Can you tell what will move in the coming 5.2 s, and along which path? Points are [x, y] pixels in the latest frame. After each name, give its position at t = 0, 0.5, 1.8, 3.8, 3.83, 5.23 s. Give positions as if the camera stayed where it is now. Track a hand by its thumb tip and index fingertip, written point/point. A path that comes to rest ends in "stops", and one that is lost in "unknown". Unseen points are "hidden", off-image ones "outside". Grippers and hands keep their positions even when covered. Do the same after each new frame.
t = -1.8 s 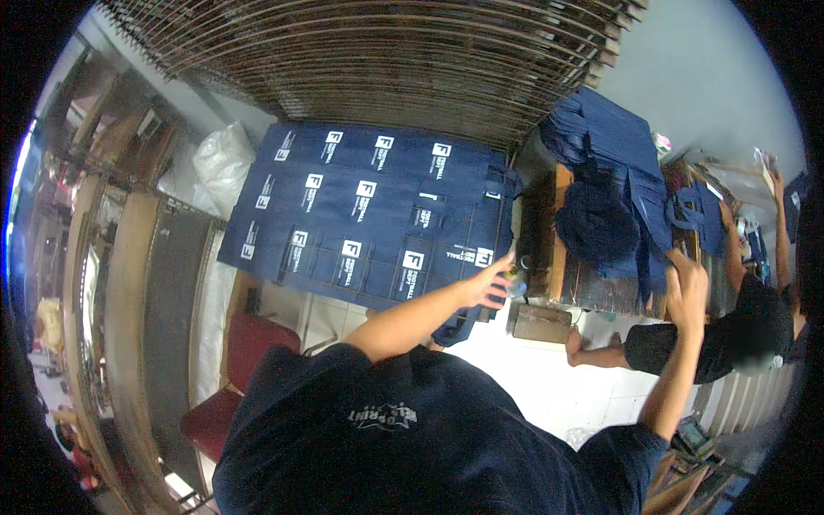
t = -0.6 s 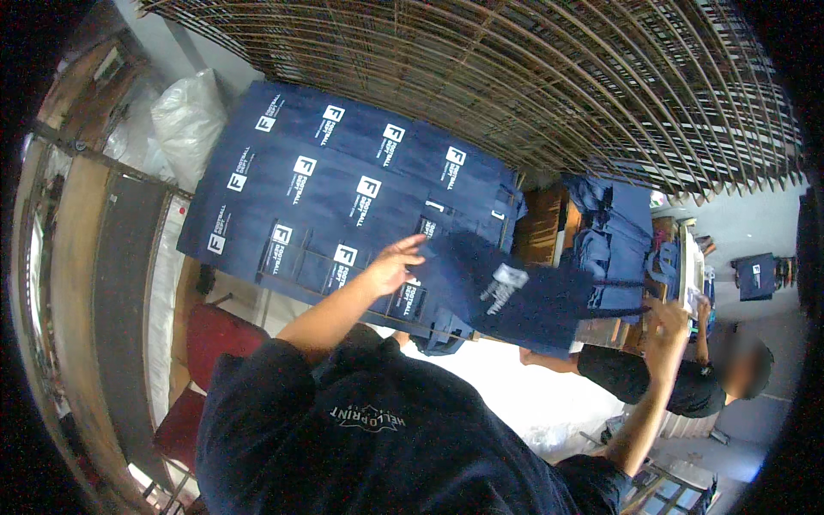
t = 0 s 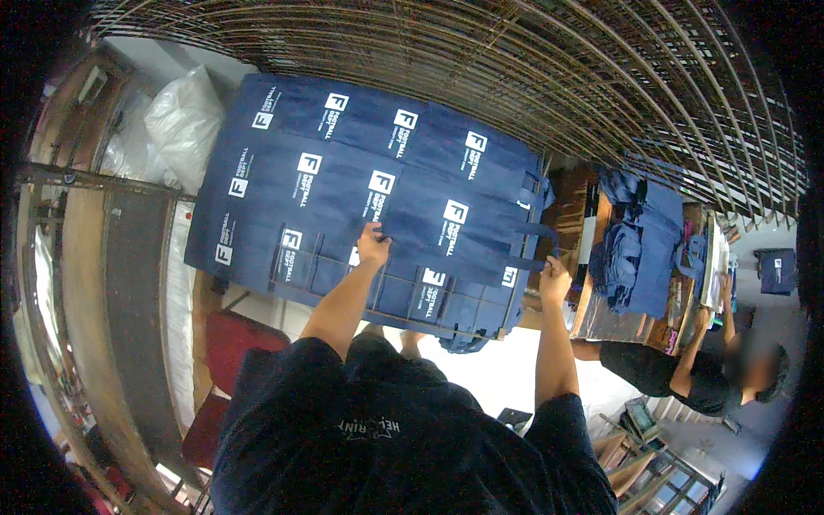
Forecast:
navy tote bag with white logo: hidden hidden hidden [588, 398] [581, 393] [275, 258]
left hand: [390, 240]/[382, 229] [387, 242]/[383, 235] [390, 279]/[386, 264] [533, 296]/[541, 295] [526, 293]/[533, 291] [260, 281]/[256, 278]
right hand: [549, 266]/[550, 258] [544, 266]/[546, 259] [497, 341]/[503, 332] [644, 426]/[634, 401] [643, 419]/[632, 395] [396, 265]/[398, 256]

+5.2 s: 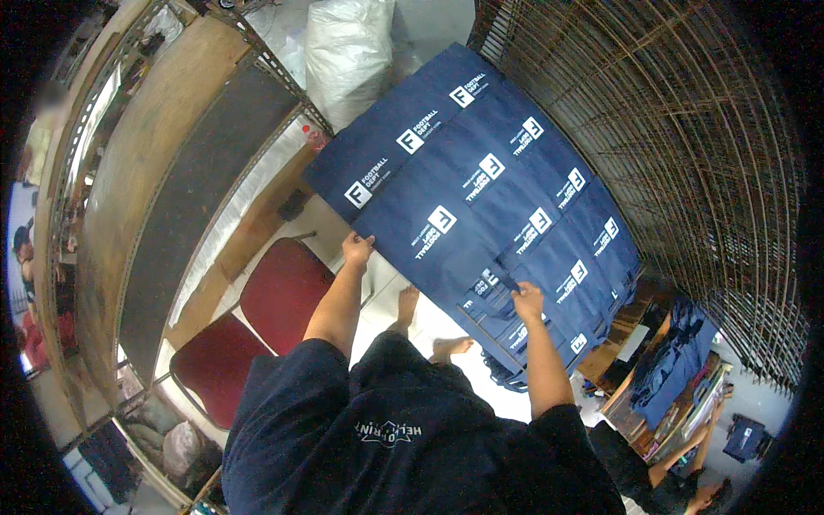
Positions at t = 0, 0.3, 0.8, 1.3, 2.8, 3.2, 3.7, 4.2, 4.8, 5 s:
navy tote bag with white logo: hidden hidden hidden hidden [673, 401] [685, 435] [651, 470] [637, 398] [530, 343] [507, 312]
left hand: [367, 238]/[360, 231] [368, 238]/[356, 231] [363, 238]/[352, 230] [364, 237]/[350, 227] [375, 333]/[371, 313] [545, 372]/[537, 355] [643, 388]/[639, 391] [649, 381]/[648, 368] [461, 317]/[459, 302] [436, 300]/[435, 290]
right hand: [513, 292]/[516, 285] [513, 296]/[516, 289] [513, 297]/[516, 288] [512, 295]/[517, 284] [651, 396]/[658, 395] [686, 447]/[691, 441] [677, 497]/[680, 479] [610, 429]/[614, 407] [592, 376]/[596, 365] [578, 349]/[583, 341]

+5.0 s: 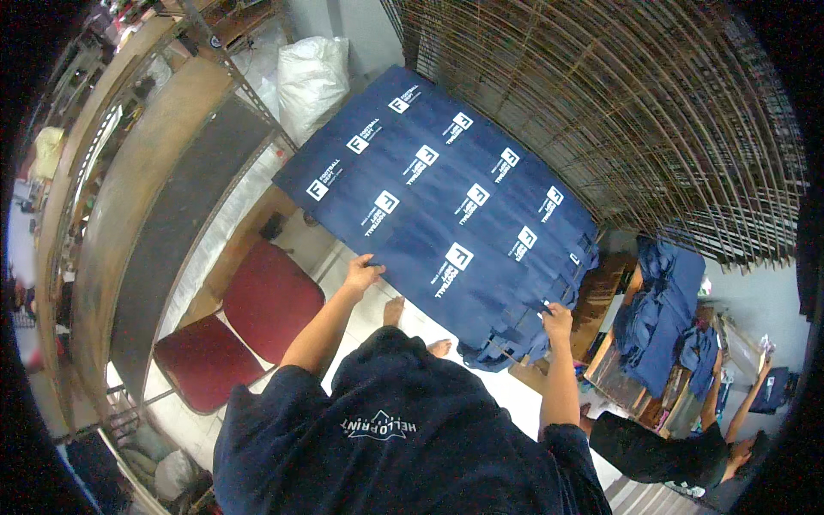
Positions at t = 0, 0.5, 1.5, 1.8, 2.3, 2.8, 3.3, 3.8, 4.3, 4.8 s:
navy tote bag with white logo: [449, 269] [433, 255] stops
navy tote bag with white logo: hidden hidden hidden hidden hidden hidden [736, 403] [736, 403] [712, 366] [725, 450]
left hand: [384, 267]/[384, 260] [372, 264]/[369, 257] [366, 263]/[359, 255] [354, 267]/[349, 255] [384, 290]/[388, 275] [359, 289]/[356, 276] [401, 310]/[398, 296] [350, 320]/[344, 307] [331, 338]/[325, 325] [546, 316]/[542, 303]
right hand: [543, 314]/[547, 305] [514, 305]/[517, 298] [512, 304]/[522, 301] [488, 339]/[498, 337] [497, 337]/[506, 332] [493, 373]/[500, 370] [597, 377]/[599, 376] [663, 386]/[651, 371] [662, 325]/[661, 335] [687, 399]/[703, 360]

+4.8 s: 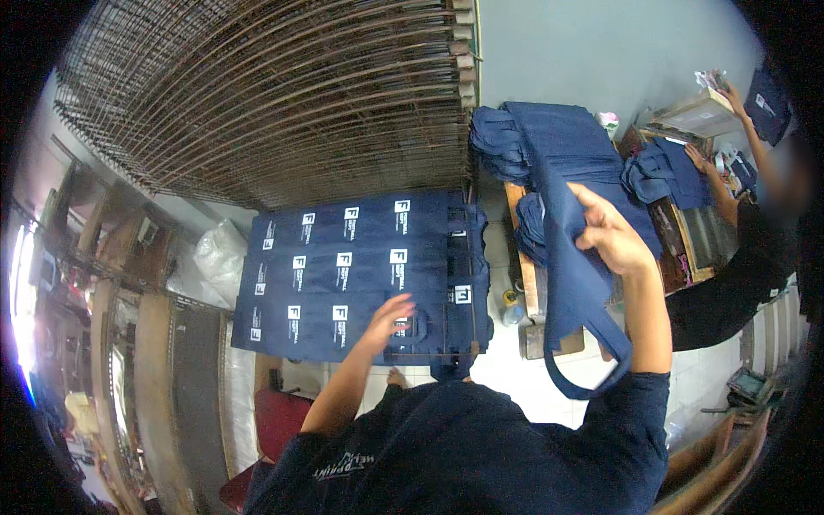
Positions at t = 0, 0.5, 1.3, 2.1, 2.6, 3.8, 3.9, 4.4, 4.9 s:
navy tote bag with white logo: [570, 264] [435, 318] [300, 301] [383, 321] [383, 320] [397, 324] stops
left hand: [403, 307]/[408, 298] [425, 231]/[472, 223] [317, 299]/[317, 296] [375, 367]/[370, 366] [371, 367]/[366, 365] [351, 388]/[348, 388] [350, 394]/[343, 394] [335, 402]/[327, 396] [318, 430]/[312, 428]
right hand: [585, 244]/[558, 188] [632, 287]/[612, 235] [506, 287]/[500, 284] [501, 310]/[506, 306] [493, 308]/[498, 303] [498, 318]/[506, 315] [522, 310]/[527, 308] [598, 226]/[598, 233] [607, 200]/[604, 205]

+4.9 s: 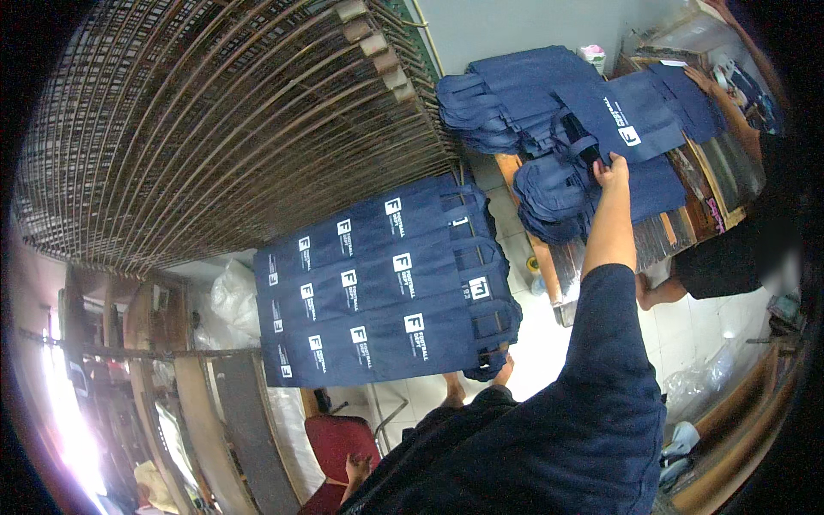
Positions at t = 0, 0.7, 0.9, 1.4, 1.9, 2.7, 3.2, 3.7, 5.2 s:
navy tote bag with white logo: [622, 118] [482, 331] [417, 364] [422, 292] [448, 250] [442, 222] stops
left hand: [362, 454]/[357, 453] [429, 322]/[487, 332] [408, 364]/[426, 350] [409, 354]/[404, 320] [427, 311]/[411, 289] [406, 438]/[391, 431] [410, 430]/[395, 423] [411, 432]/[397, 425] [383, 466]/[373, 461]
right hand: [609, 152]/[606, 156] [585, 334]/[594, 272] [519, 359]/[524, 310] [514, 339]/[518, 302] [512, 286]/[511, 261] [491, 249]/[488, 228] [489, 249]/[487, 230] [484, 243]/[495, 230] [491, 259]/[497, 251]

